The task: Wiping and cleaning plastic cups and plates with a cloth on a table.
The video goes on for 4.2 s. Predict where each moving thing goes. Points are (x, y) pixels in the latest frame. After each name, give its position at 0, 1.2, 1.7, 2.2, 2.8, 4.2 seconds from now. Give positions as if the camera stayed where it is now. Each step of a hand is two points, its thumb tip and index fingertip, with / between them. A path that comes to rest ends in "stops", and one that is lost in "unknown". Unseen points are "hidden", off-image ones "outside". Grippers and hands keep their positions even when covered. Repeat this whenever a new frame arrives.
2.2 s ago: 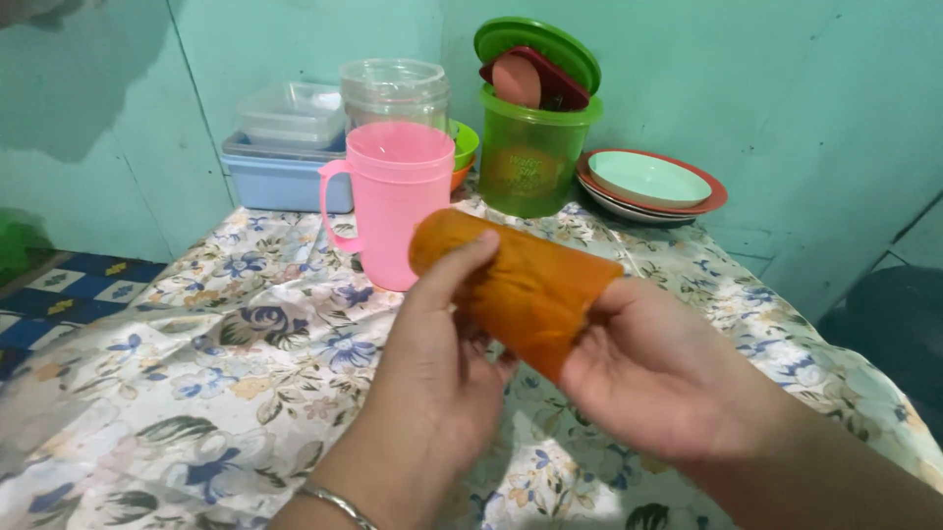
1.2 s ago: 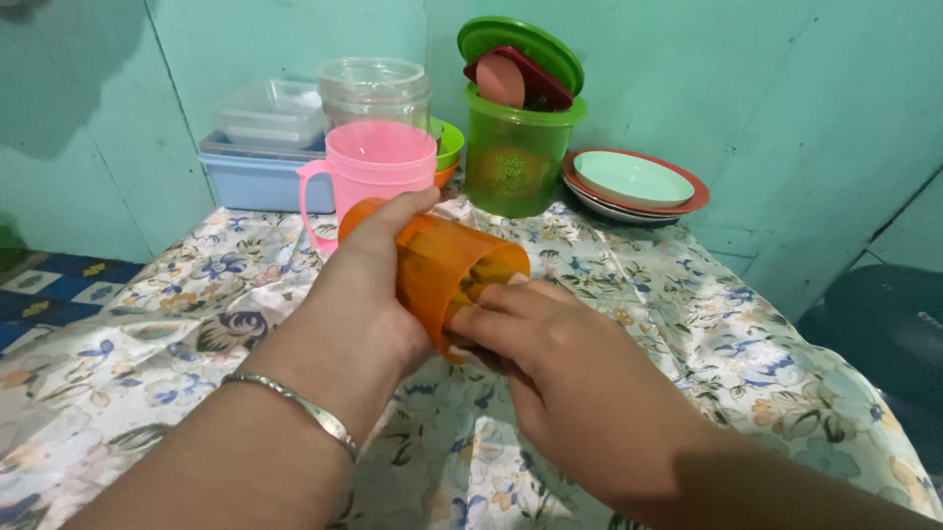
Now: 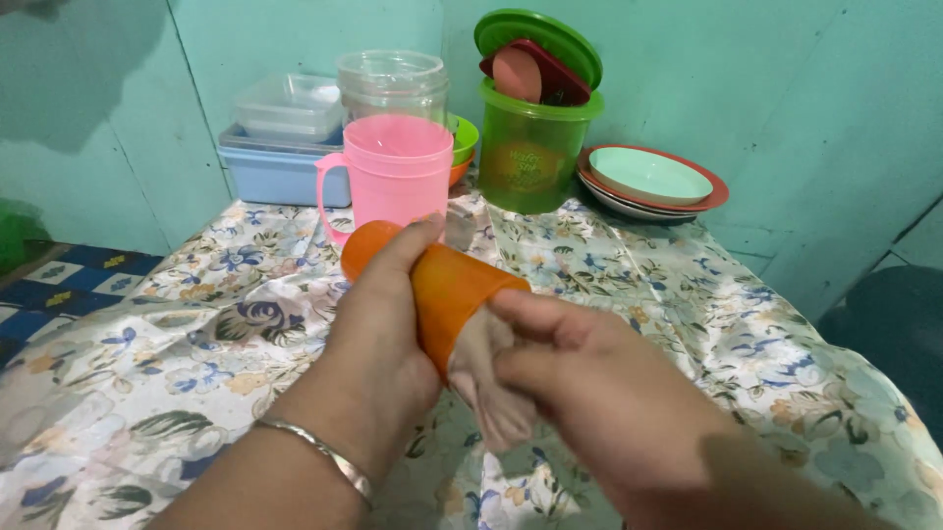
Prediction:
orange plastic cup: (439, 290) (494, 294) (496, 310) (471, 313) (508, 313) (436, 281)
beige cloth: (489, 375) hidden hidden hidden hidden (475, 352)
left hand: (431, 218)/(453, 241) (467, 218)/(492, 236) (423, 252)/(480, 250) (417, 246)/(474, 254) (454, 238)/(510, 257) (362, 211)/(448, 223)
right hand: (487, 373)/(486, 387) (529, 365)/(525, 362) (533, 368)/(532, 362) (545, 395)/(511, 375) (548, 386)/(545, 375) (482, 321)/(460, 311)

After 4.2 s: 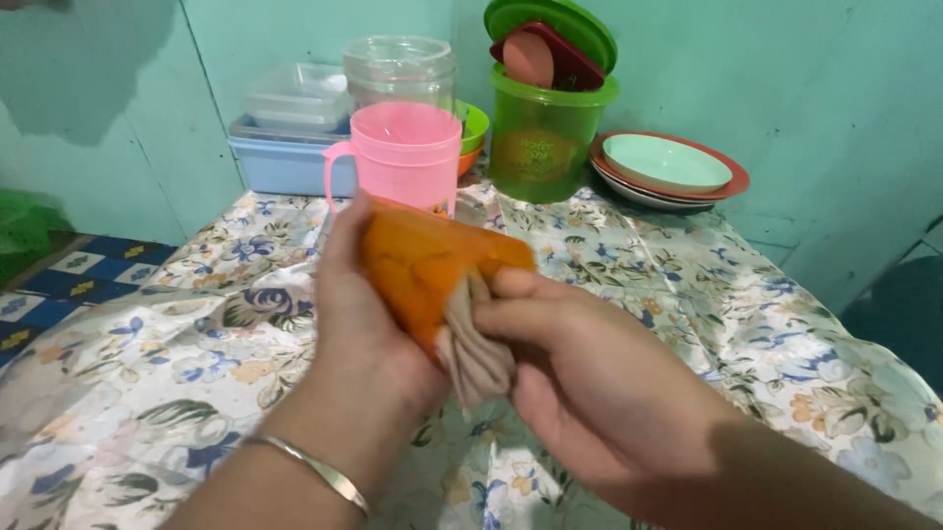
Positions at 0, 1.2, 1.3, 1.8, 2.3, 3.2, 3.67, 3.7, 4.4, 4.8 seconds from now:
orange plastic cup: (435, 268) (493, 311) (508, 294) (462, 255) (494, 267) (476, 250) (464, 244) (454, 244) (433, 231) (443, 263)
beige cloth: (474, 342) hidden hidden (503, 337) (511, 318) (525, 283) (512, 306) (501, 316) (470, 298) (478, 340)
left hand: (358, 196)/(448, 208) (452, 229)/(499, 256) (449, 223)/(501, 244) (434, 184)/(483, 211) (461, 193)/(491, 211) (429, 170)/(480, 188) (431, 175)/(487, 204) (416, 172)/(476, 199) (428, 165)/(465, 185) (452, 203)/(478, 226)
right hand: (482, 309)/(459, 299) (508, 363)/(492, 341) (531, 358)/(512, 344) (495, 343)/(508, 338) (523, 316)/(499, 299) (542, 254)/(488, 236) (525, 302)/(483, 266) (511, 316)/(468, 272) (492, 325)/(449, 280) (502, 358)/(460, 331)

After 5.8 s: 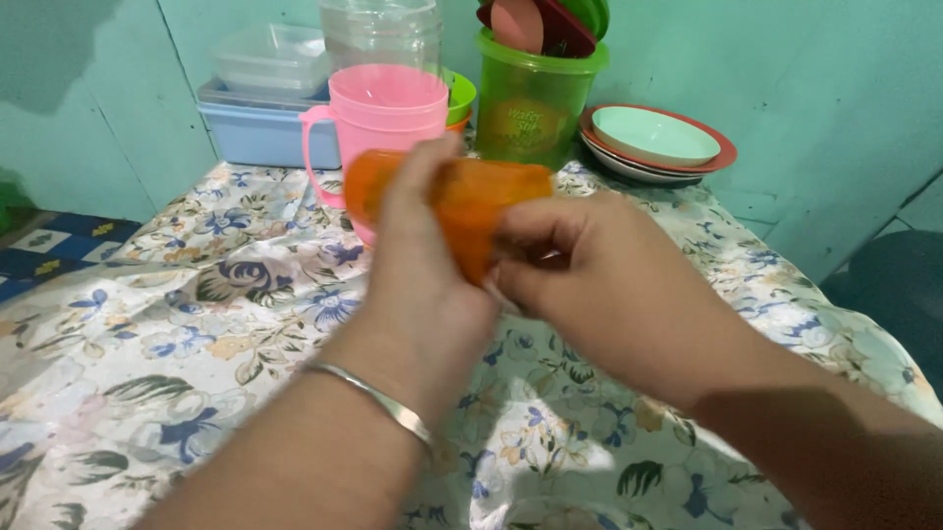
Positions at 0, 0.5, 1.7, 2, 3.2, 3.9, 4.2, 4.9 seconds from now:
orange plastic cup: (454, 203) (426, 251) (473, 257) (437, 227) (515, 155) (502, 131) (527, 124) (483, 130)
beige cloth: (504, 287) (479, 346) (497, 355) (481, 297) hidden hidden hidden (510, 211)
left hand: (445, 135)/(483, 145) (432, 189)/(471, 213) (474, 187)/(487, 216) (410, 159)/(469, 189) (440, 108)/(499, 86) (487, 46)/(512, 84) (521, 69)/(552, 101) (472, 62)/(511, 110)
right hand: (500, 283)/(483, 285) (486, 349)/(464, 330) (490, 336)/(485, 320) (519, 283)/(474, 270) (566, 227)/(554, 214) (537, 236)/(541, 219) (534, 183)/(488, 114) (513, 211)/(490, 173)

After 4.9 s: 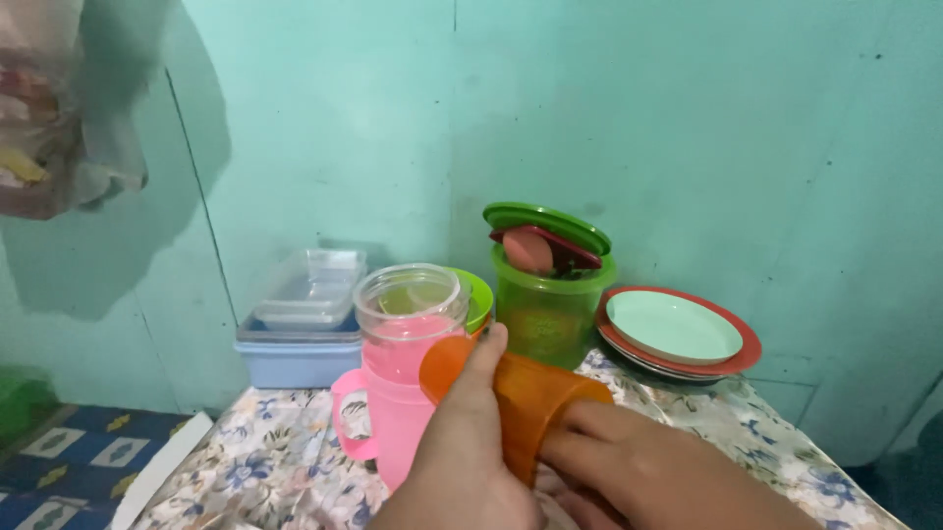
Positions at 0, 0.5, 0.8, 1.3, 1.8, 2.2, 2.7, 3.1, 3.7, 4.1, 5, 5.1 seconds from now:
orange plastic cup: (516, 397) (556, 406) (569, 410) (606, 479) (554, 448) (606, 452) (623, 479) (600, 458) (603, 460) (581, 435) (597, 484) (608, 468)
beige cloth: (553, 498) (571, 498) (578, 498) outside (689, 386) (625, 341) (625, 367) (604, 361) (592, 361) (621, 355) (596, 375) (613, 348)
left hand: (500, 332)/(538, 359) (507, 378)/(542, 385) (535, 380)/(557, 382) (595, 455)/(632, 487) (527, 400)/(539, 429) (563, 377)/(602, 414) (568, 426)/(627, 429) (547, 415)/(609, 407) (601, 432)/(571, 401) (599, 446)/(519, 397) (535, 350)/(591, 350) (530, 353)/(604, 370)
right hand: (556, 500)/(528, 452) (575, 498)/(569, 477) (591, 514)/(598, 502) outside (759, 365)/(689, 367) (607, 359)/(635, 332) (618, 367)/(619, 367) (639, 377)/(627, 388) (592, 359)/(595, 356) (626, 347)/(620, 337) (588, 366)/(588, 342) (617, 327)/(609, 318)

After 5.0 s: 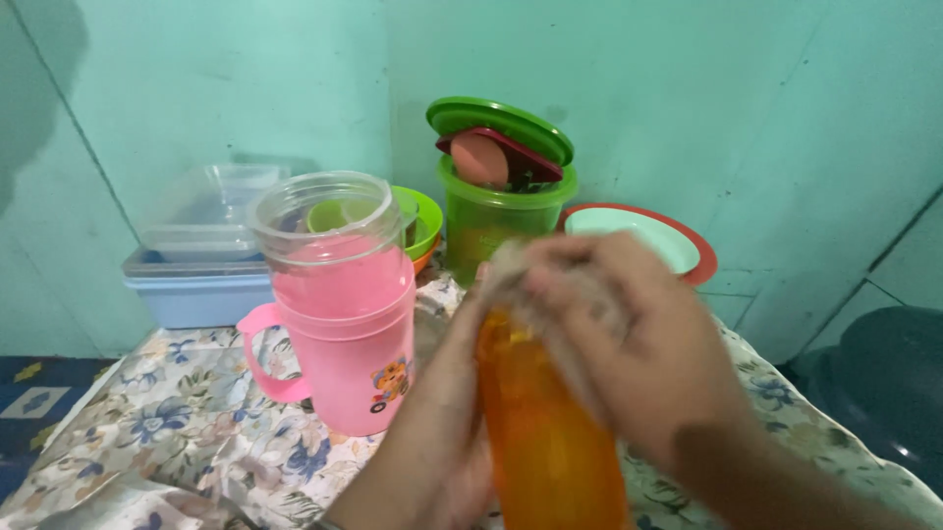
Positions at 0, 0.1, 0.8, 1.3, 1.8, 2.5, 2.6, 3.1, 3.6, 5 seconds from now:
orange plastic cup: (548, 424) (561, 404) (503, 376) (518, 383) (536, 333) (541, 321) (540, 325) (589, 327) (573, 348) (520, 364)
beige cloth: (553, 302) (575, 264) (585, 373) (600, 491) stops
left hand: (476, 273)/(544, 271) (471, 278)/(559, 294) (478, 282)/(480, 293) (536, 311)/(465, 282) (565, 420)/(484, 290) (570, 416)/(486, 278) (568, 384)/(483, 278) (475, 311)/(487, 315) (529, 300)/(482, 277) (537, 369)/(467, 309)
right hand: (541, 291)/(541, 262) (577, 242)/(567, 232) (577, 328)/(584, 326) (559, 373)/(523, 327) (549, 418)/(566, 272) (538, 416)/(567, 268) (533, 426)/(590, 252) (645, 284)/(549, 312) (630, 326)/(531, 334) (609, 337)/(565, 326)

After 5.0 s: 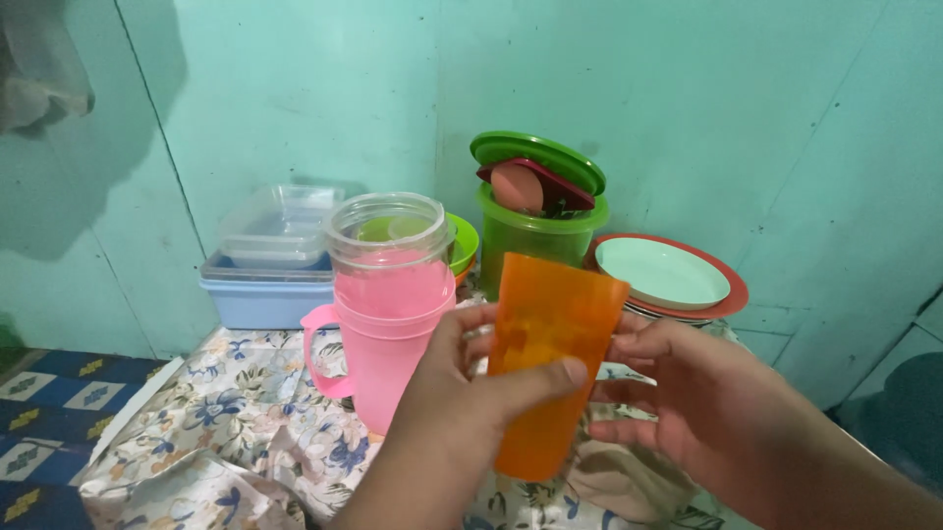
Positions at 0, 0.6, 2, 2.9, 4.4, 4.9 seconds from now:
orange plastic cup: (550, 365) (567, 338) (577, 353) (388, 208) (364, 256) (364, 256)
pink mug with nested clear jar: (393, 339) (393, 339) (393, 339) (393, 339) (371, 321) (374, 321)
left hand: (565, 366)/(503, 315) (565, 395)/(508, 287) (542, 418)/(518, 336) (326, 307)/(310, 276) (305, 302)/(319, 311) (536, 312)/(535, 302)
right hand: (633, 344)/(592, 335) (598, 411)/(597, 292) (630, 337)/(545, 385) (381, 199)/(390, 119) (401, 330)/(390, 284) (638, 308)/(623, 317)

